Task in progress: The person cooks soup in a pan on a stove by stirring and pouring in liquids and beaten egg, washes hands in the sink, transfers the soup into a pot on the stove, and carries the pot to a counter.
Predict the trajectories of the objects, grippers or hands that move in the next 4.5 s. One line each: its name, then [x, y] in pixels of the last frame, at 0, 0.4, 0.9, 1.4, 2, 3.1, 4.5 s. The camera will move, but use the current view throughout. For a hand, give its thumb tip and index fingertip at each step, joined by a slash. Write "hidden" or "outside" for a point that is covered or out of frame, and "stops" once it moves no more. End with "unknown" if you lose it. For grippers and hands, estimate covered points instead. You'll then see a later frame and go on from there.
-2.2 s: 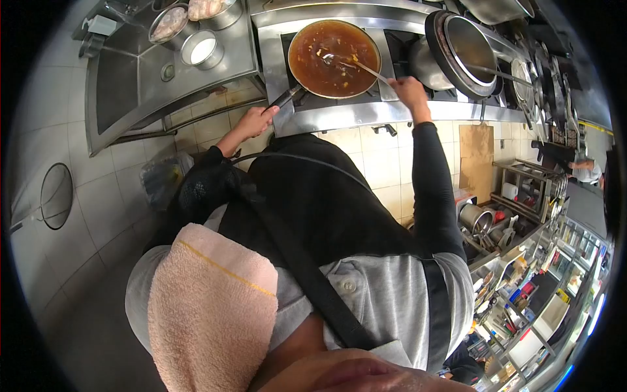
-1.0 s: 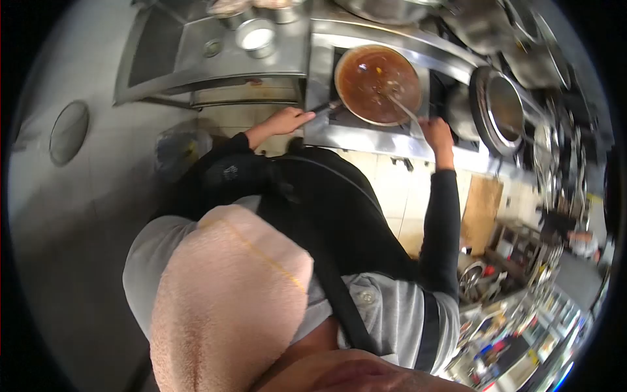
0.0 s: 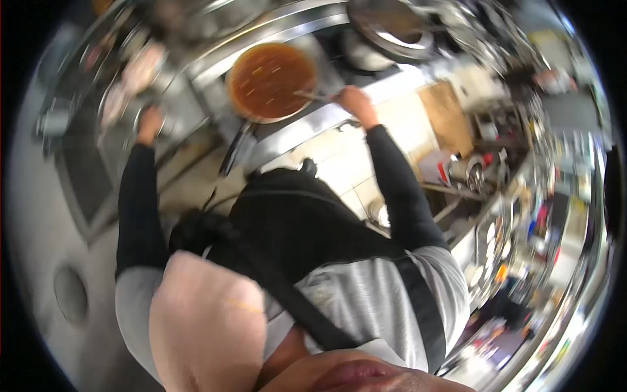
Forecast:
long metal spoon: [313, 96] [321, 98] [325, 100] [313, 96] [315, 99] [317, 94] [328, 91]
small metal cup of white liquid: [152, 122] [158, 124] [163, 123] [159, 130] [160, 127] [238, 40] [279, 25]
left hand: [162, 110]/[158, 111] [153, 125]/[160, 113] [161, 122]/[163, 115] [159, 119]/[161, 121] [151, 139]/[149, 139] [224, 47]/[214, 50] [251, 22]/[244, 21]
right hand: [329, 99]/[342, 100] [339, 102]/[343, 102] [338, 104]/[342, 102] [338, 100]/[349, 99] [332, 94]/[343, 91] [333, 90]/[343, 85] [344, 85]/[355, 81]

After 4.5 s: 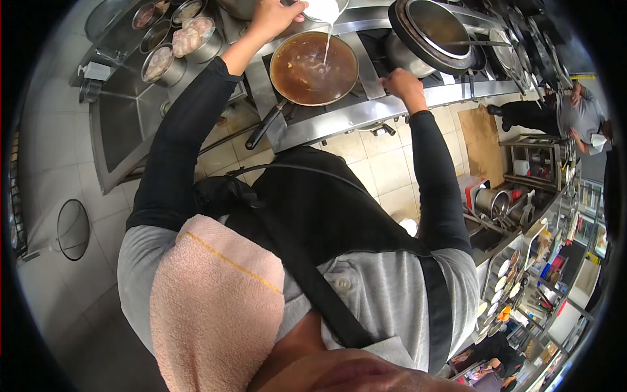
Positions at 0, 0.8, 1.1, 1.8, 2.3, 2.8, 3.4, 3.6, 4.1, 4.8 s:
long metal spoon: [364, 82] [348, 85] [358, 83] [349, 79] [357, 71] [361, 76] [355, 67] [361, 80] [348, 81] [358, 71]
small metal cup of white liquid: [322, 7] [225, 46] [189, 81] stops
left hand: [299, 2]/[293, 0] [210, 59]/[208, 59] [180, 90]/[180, 91] [268, 125]/[265, 136] [272, 127]/[266, 139] [266, 123]/[266, 138] stops
right hand: [381, 80]/[392, 78] [369, 85]/[381, 85] [374, 81]/[386, 82] [366, 82]/[376, 82] [372, 74]/[383, 77] [377, 77]/[388, 80] [373, 73]/[384, 77] [374, 76]/[384, 81] [364, 80]/[376, 83] [372, 74]/[384, 78]

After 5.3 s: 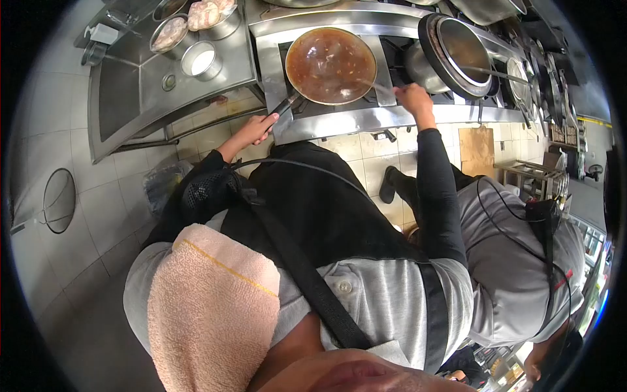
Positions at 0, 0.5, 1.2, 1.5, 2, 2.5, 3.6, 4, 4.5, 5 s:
long metal spoon: [377, 86] [365, 89] [368, 76] [365, 76] [375, 77] [373, 89] [354, 85] [415, 24] [381, 57] [358, 86]
small metal cup of white liquid: [202, 62] [202, 62] [202, 62] [202, 62] [202, 62] [202, 62] [202, 62] [202, 62] [203, 61] [261, 22]
left hand: [276, 115]/[270, 131] [272, 111]/[268, 131] [274, 116]/[269, 134] [274, 115]/[270, 133] [273, 117]/[273, 133] [273, 117]/[270, 134] [272, 119]/[273, 132] [189, 78]/[188, 81] [193, 71]/[192, 69] [246, 29]/[239, 28]
right hand: [394, 88]/[402, 93] [383, 92]/[394, 96] [384, 87]/[395, 91] [383, 84]/[394, 86] [389, 84]/[399, 89] [391, 89]/[402, 96] [375, 94]/[387, 102] [466, 68]/[477, 79] [415, 85]/[423, 89] [380, 90]/[388, 94]

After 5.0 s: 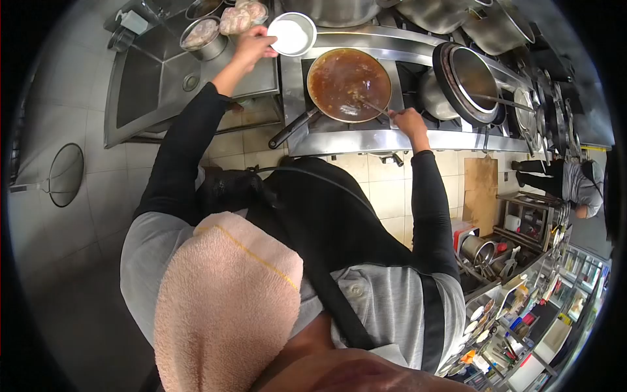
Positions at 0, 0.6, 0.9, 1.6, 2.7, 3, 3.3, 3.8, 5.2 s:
long metal spoon: [373, 106] [389, 106] [392, 102] [375, 105] [385, 96] [374, 98] [375, 98] [382, 97] [381, 93]
small metal cup of white liquid: [291, 34] [364, 27] [377, 20] [343, 22] [233, 66] stops
left hand: [276, 39]/[270, 37] [350, 26]/[340, 23] [360, 19]/[350, 16] [326, 25]/[317, 22] [294, 126]/[291, 138] [293, 125]/[286, 137] stops
right hand: [393, 111]/[401, 116] [401, 107]/[412, 112] [403, 107]/[413, 111] [395, 110]/[406, 114] [400, 105]/[408, 108] [395, 106]/[404, 109] [391, 107]/[400, 111] [396, 105]/[405, 107] [396, 99]/[408, 104]

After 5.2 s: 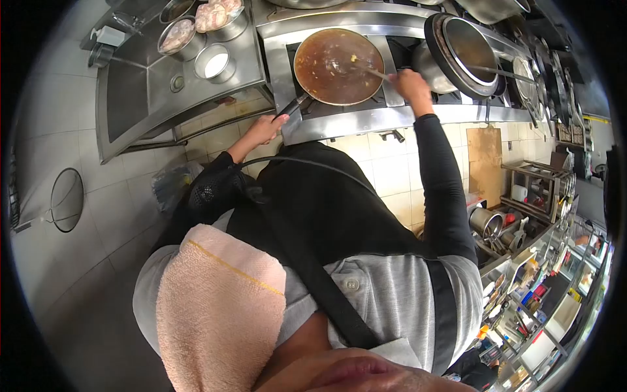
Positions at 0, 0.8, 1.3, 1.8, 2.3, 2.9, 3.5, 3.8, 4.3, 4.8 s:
long metal spoon: [373, 73] [381, 73] [387, 84] [379, 90] [369, 82] [368, 87] [377, 51] [333, 26] [398, 82] [369, 89]
right hand: [389, 77]/[403, 81] [394, 82]/[405, 88] [401, 85]/[411, 90] [392, 87]/[404, 90] [381, 86]/[392, 89] [386, 89]/[395, 91] [406, 54]/[406, 47] [360, 10]/[357, 10] [417, 86]/[421, 87] [388, 92]/[397, 95]

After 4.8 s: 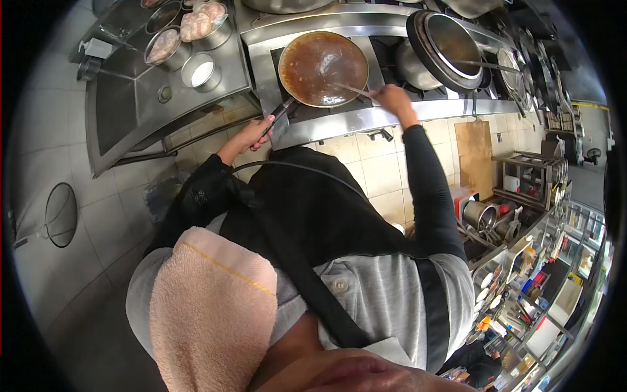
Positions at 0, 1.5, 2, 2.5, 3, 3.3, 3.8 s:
long metal spoon: [354, 89] [363, 76] [370, 83] [360, 91] [348, 86] [345, 88] outside
left hand: [272, 116]/[269, 133] [265, 119]/[269, 133] [266, 119]/[270, 135] [267, 119]/[267, 127] [267, 119]/[267, 127] [267, 120]/[267, 129] [224, 127]/[228, 133]
right hand: [372, 92]/[382, 93] [378, 79]/[387, 85] [385, 85]/[396, 89] [373, 91]/[385, 95] [368, 88]/[376, 90] [361, 92]/[372, 98] [487, 46]/[497, 58]

